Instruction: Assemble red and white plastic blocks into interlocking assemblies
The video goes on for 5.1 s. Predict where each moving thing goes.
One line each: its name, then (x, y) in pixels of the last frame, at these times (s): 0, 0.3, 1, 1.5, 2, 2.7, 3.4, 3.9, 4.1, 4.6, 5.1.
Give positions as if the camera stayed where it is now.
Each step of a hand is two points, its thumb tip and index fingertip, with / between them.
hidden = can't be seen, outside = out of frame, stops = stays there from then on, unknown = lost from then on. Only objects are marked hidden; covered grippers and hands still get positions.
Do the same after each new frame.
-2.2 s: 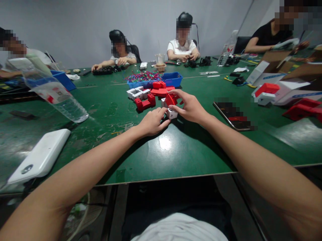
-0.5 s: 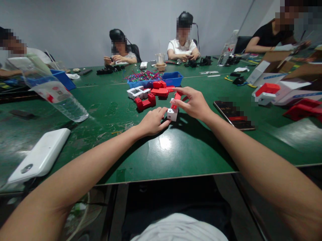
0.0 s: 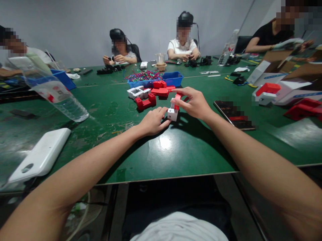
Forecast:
red plastic block: (177, 101) (177, 101) (177, 101) (178, 101) (170, 102) (171, 101) (171, 101) (171, 102) (171, 104) (170, 106) (171, 107)
left hand: (170, 121)/(168, 116) (170, 121)/(168, 116) (170, 121)/(168, 117) (173, 120)/(169, 112) (164, 113)/(164, 101) (165, 113)/(165, 104) (164, 112)/(164, 103) (166, 117)/(165, 103) stops
right hand: (171, 100)/(171, 92) (171, 100)/(171, 93) (171, 101)/(173, 95) (168, 105)/(176, 99) (173, 103)/(169, 96) (174, 97)/(173, 97) (174, 99)/(173, 97) (174, 103)/(171, 98) (174, 104)/(171, 99) (175, 105)/(171, 101) (175, 106)/(171, 102)

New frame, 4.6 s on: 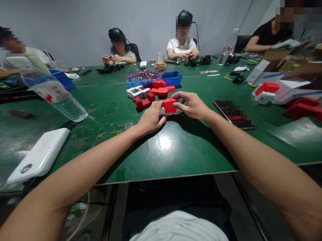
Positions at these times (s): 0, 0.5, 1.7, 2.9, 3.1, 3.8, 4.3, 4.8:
left hand: (165, 117)/(165, 103) (165, 117)/(165, 103) (160, 113)/(161, 102) (170, 112)/(168, 99) stops
right hand: (174, 104)/(170, 101) (174, 105)/(171, 102) (169, 118)/(167, 107) (172, 104)/(169, 105) (172, 110)/(170, 105) (171, 108)/(165, 100) (164, 107)/(160, 100) (165, 101)/(162, 98)

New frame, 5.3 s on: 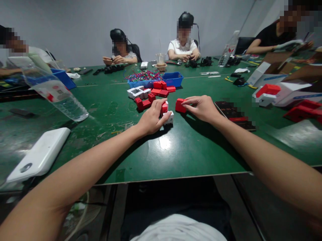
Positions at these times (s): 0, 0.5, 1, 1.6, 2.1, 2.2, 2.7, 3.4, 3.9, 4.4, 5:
red plastic block: (181, 105) (178, 110) (179, 105) (180, 105) (183, 106) (184, 105) (188, 105) (181, 105) (179, 106) stops
right hand: (183, 106)/(179, 106) (177, 116)/(175, 106) (178, 108)/(181, 103) (181, 110)/(182, 102) (184, 111)/(183, 102) (186, 110)/(182, 101) (191, 108)/(185, 101) (180, 109)/(179, 101) (178, 113)/(177, 104) stops

